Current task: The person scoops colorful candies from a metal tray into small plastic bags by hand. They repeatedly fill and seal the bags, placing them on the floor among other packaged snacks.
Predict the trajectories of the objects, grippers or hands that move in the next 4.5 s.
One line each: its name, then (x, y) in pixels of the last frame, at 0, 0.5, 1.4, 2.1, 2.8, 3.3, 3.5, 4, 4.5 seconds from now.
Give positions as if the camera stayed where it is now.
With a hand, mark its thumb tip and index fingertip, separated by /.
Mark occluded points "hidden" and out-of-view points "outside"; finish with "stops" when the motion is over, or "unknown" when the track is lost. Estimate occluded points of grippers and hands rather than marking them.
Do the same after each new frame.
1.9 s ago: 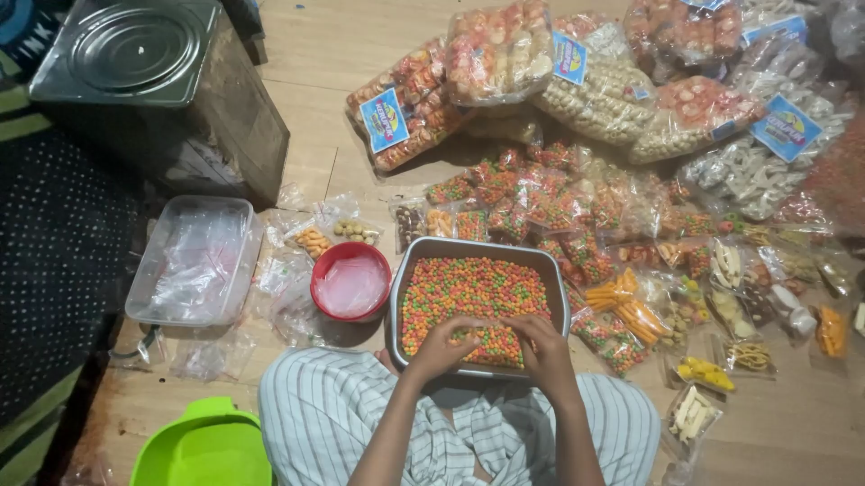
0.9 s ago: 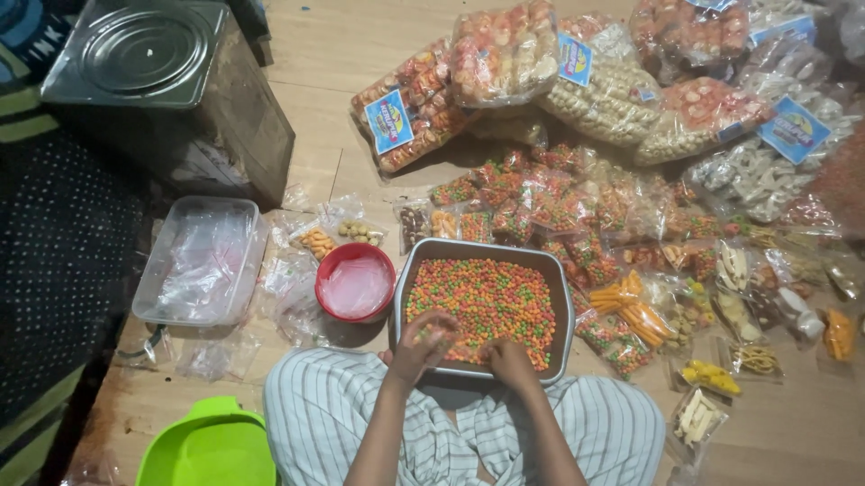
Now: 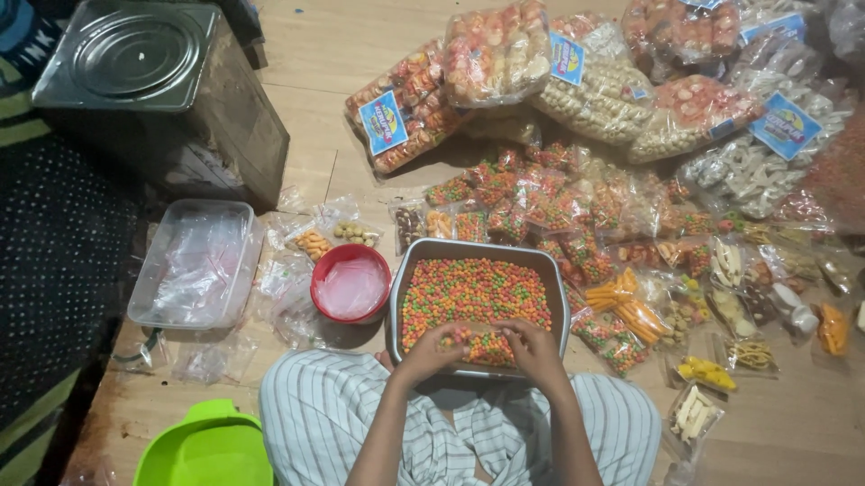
small clear candy bag: (459, 343) (468, 346) (477, 350) (472, 358) (475, 353) (473, 358) (473, 360) (470, 362) (475, 320)
clear plastic spoon: (484, 328) (486, 327) (499, 336) hidden hidden hidden hidden hidden hidden
left hand: (469, 355)/(468, 336) (474, 348)/(485, 332) (465, 337)/(479, 328) (472, 346)/(471, 342) (466, 337)/(469, 339) (473, 340)/(474, 341) (473, 344)/(476, 342) (468, 340)/(463, 349) (416, 310)/(415, 303)
right hand: (504, 331)/(491, 324) (505, 330)/(491, 321) (533, 347)/(519, 335) (487, 340)/(483, 343) (490, 336)/(486, 334) (476, 342)/(472, 339) (479, 343)/(477, 342) (484, 347)/(472, 342) (490, 317)/(491, 315)

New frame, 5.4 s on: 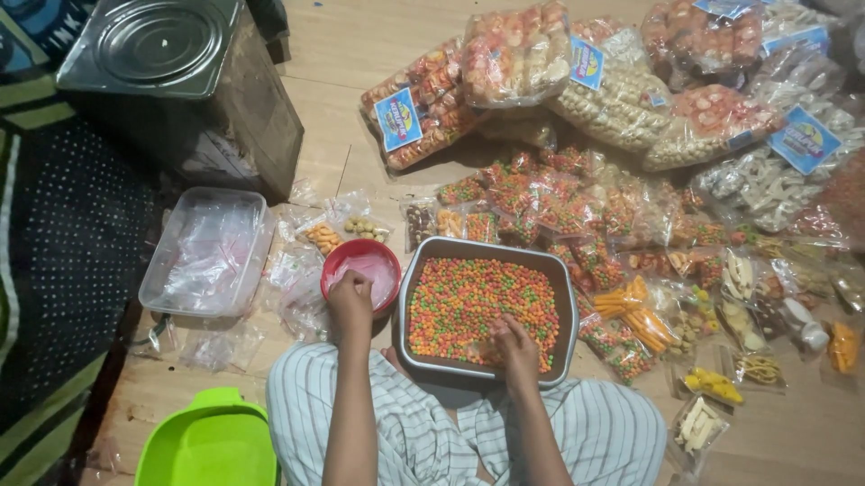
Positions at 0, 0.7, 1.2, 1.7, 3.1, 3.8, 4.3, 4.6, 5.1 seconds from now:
small clear candy bag: (358, 277) (466, 342) (465, 339) (471, 342) (478, 355) (442, 328) (439, 335) (473, 333) (448, 319)
clear plastic spoon: (478, 337) hidden hidden hidden hidden (485, 346) (474, 341) (503, 328) (508, 340)
left hand: (371, 284)/(366, 284) (462, 329)/(455, 324) (479, 342)/(459, 330) (462, 339)/(458, 341) (484, 380)/(491, 339) (452, 347)/(450, 304) (440, 352)/(441, 318) (492, 350)/(489, 313) (447, 304)/(450, 286)
right hand: (500, 330)/(506, 315) (488, 339)/(483, 335) (479, 342)/(477, 344) (480, 349)/(470, 338) (481, 366)/(484, 344) (499, 359)/(500, 349) (492, 337)/(489, 338) (517, 332)/(515, 327) (528, 345)/(523, 337)

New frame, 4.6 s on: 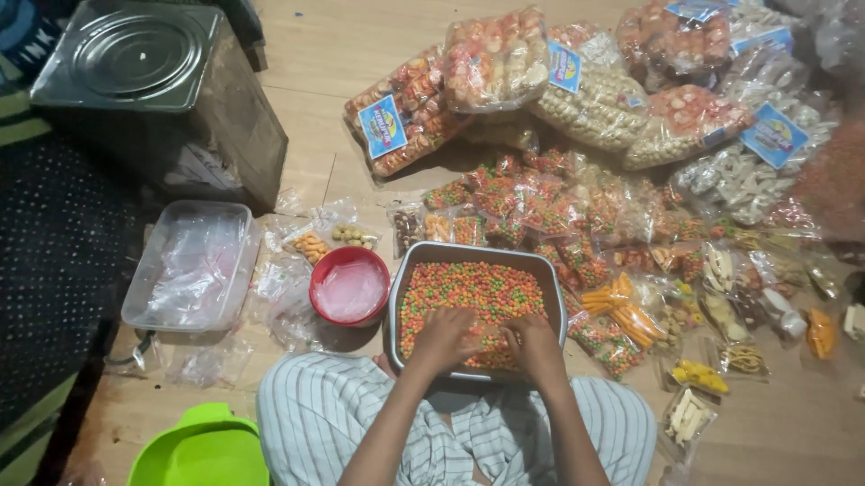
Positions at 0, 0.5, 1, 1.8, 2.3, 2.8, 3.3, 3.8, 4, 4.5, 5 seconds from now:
small clear candy bag: (462, 335) (437, 321) (432, 334) (450, 324) (422, 322) (461, 338) (433, 316) (424, 327) (439, 336) (462, 325) (430, 324)
clear plastic spoon: (492, 328) (498, 340) (469, 350) (492, 319) (466, 353) (489, 332) (489, 339) (467, 349) (477, 337) (498, 312) (460, 351)
left hand: (482, 350)/(478, 314) (435, 306)/(438, 289) (441, 340)/(439, 320) (452, 320)/(443, 294) (427, 322)/(425, 300) (469, 344)/(470, 324) (448, 312)/(434, 290) (428, 328)/(428, 317) (436, 342)/(438, 325) (476, 330)/(464, 308) (436, 323)/(432, 312)
right hand: (506, 331)/(503, 326) (517, 344)/(512, 337) (489, 345)/(481, 348) (518, 322)/(515, 318) (482, 345)/(475, 349) (501, 329)/(495, 325) (507, 338)/(500, 331) (482, 347)/(474, 348) (499, 331)/(490, 329) (530, 320)/(519, 311) (478, 347)/(471, 349)

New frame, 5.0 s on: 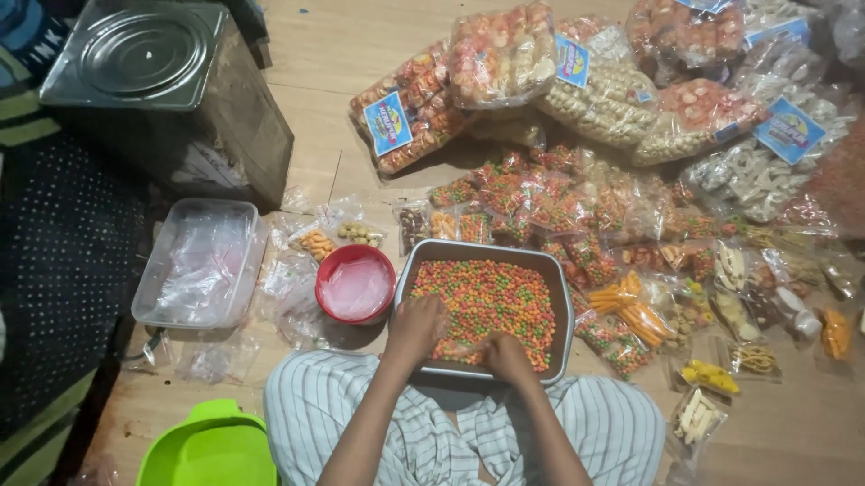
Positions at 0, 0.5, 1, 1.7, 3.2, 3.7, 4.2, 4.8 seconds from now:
small clear candy bag: (437, 323) (474, 332) (445, 323) (453, 335) (469, 336) (463, 329) (441, 328) (438, 328)
clear plastic spoon: (466, 350) (498, 323) (491, 352) (490, 331) (501, 327) (495, 316) (473, 346) (484, 345)
left hand: (442, 321)/(439, 310) (482, 343)/(476, 318) (457, 318)/(450, 304) (461, 346)/(456, 326) (473, 337)/(472, 326) (477, 334)/(469, 316) (464, 327)/(453, 310) (436, 331)/(438, 317)
right hand: (485, 346)/(478, 348) (512, 326)/(503, 320) (506, 360)/(504, 345) (512, 331)/(504, 329) (519, 332)/(509, 326) (521, 329)/(511, 316) (482, 349)/(475, 349) (503, 344)/(492, 339)

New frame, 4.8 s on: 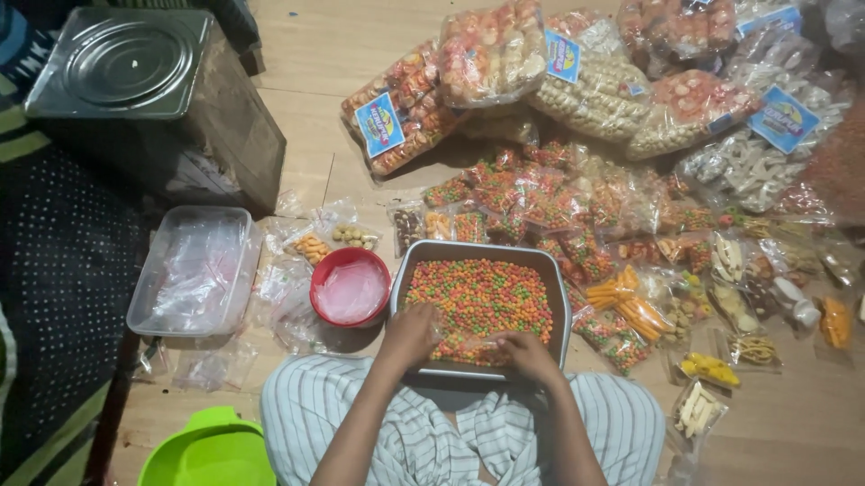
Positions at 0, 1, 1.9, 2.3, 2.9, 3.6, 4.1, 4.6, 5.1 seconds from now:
small clear candy bag: (434, 329) (429, 325) (465, 327) (461, 321) (441, 335) (439, 331) (454, 331) (459, 334) (482, 370)
clear plastic spoon: (480, 346) (471, 327) (491, 319) (489, 320) (475, 346) (482, 323) (477, 329) (496, 317) hidden
left hand: (432, 333)/(433, 319) (443, 320)/(441, 305) (474, 322)/(464, 313) (475, 313)/(461, 300) (455, 329)/(443, 318) (452, 325)/(437, 308) (458, 327)/(451, 306) (451, 317)/(464, 303) (480, 337)/(500, 327)
right hand: (499, 344)/(487, 339) (482, 335)/(477, 336) (505, 330)/(501, 319) (506, 338)/(497, 320) (484, 345)/(482, 343) (503, 335)/(493, 325) (492, 348)/(486, 333) (519, 341)/(514, 326) (484, 343)/(478, 338)

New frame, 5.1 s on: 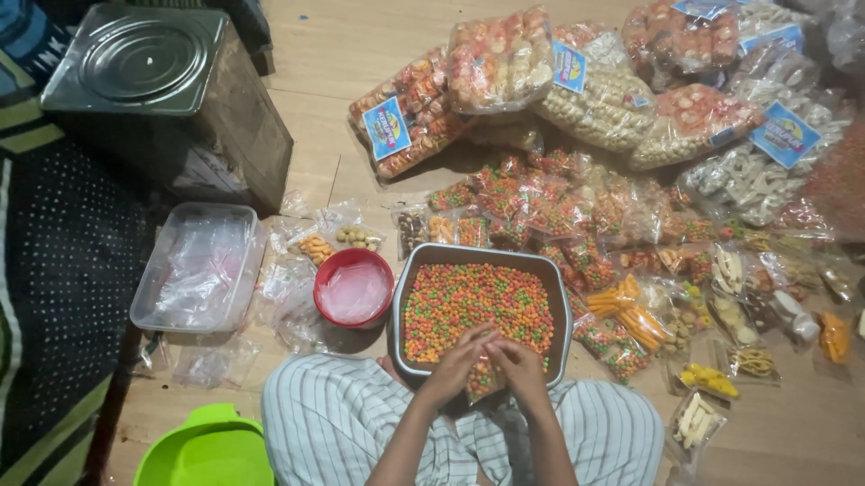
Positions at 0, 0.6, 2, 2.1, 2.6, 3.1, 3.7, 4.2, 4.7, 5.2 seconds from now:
small clear plastic bag: hidden hidden hidden hidden hidden hidden hidden hidden (354, 282) (407, 289)
left hand: (483, 341)/(503, 332) (468, 345)/(465, 351) (476, 349)/(479, 347) (476, 349)/(480, 348) (481, 350)/(483, 352) (475, 352)/(478, 353) (470, 345)/(469, 346) (460, 272)/(442, 254) (362, 292)/(338, 277) (398, 312)/(413, 300)
right hand: (486, 347)/(481, 341) (491, 348)/(487, 345) (483, 354)/(479, 351) (486, 354)/(482, 352) (485, 353)/(480, 353) (490, 359)/(490, 359) (520, 362)/(510, 350) (514, 368)/(509, 357) (511, 363)/(503, 354) (505, 352)/(498, 342)

